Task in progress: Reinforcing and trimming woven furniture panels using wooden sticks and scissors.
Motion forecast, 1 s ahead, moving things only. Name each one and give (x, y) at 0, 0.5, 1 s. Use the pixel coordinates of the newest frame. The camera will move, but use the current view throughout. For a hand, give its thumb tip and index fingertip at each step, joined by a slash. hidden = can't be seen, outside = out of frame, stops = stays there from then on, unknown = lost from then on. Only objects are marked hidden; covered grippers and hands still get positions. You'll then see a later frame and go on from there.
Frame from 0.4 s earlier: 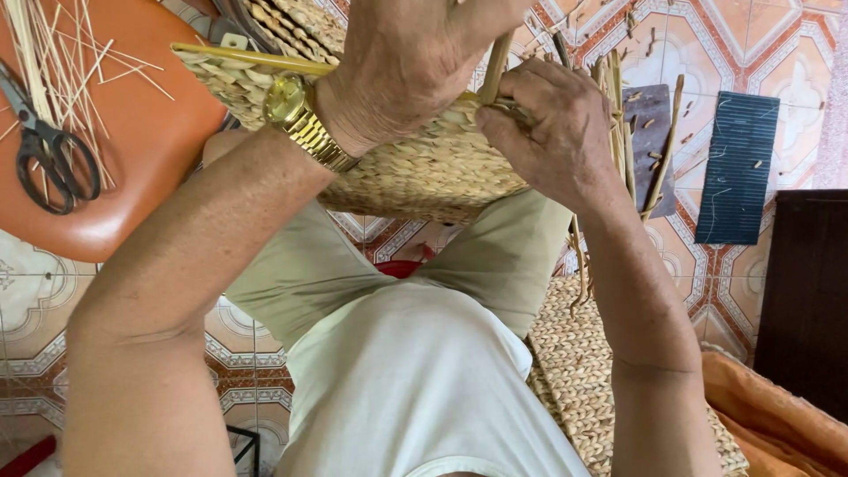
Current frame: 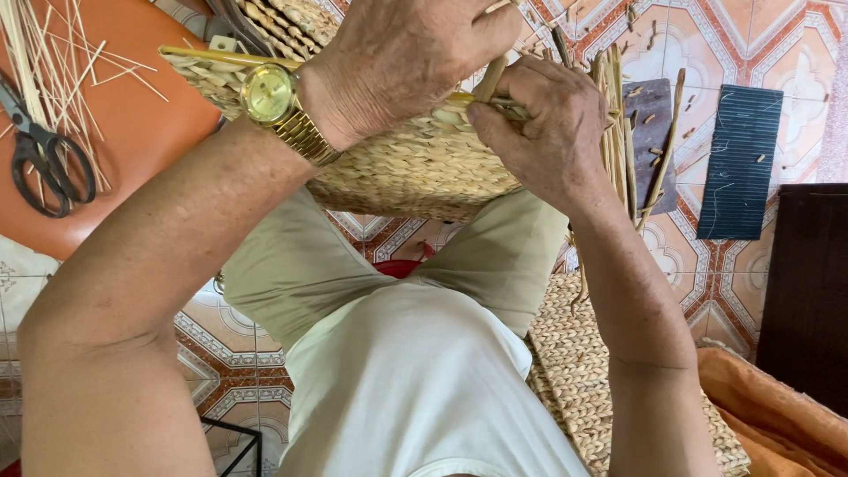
left hand: (473, 42)/(479, 36) (493, 28)/(489, 36) (469, 94)/(446, 109)
right hand: (478, 110)/(486, 102) (481, 101)/(501, 97) (489, 94)/(503, 110)

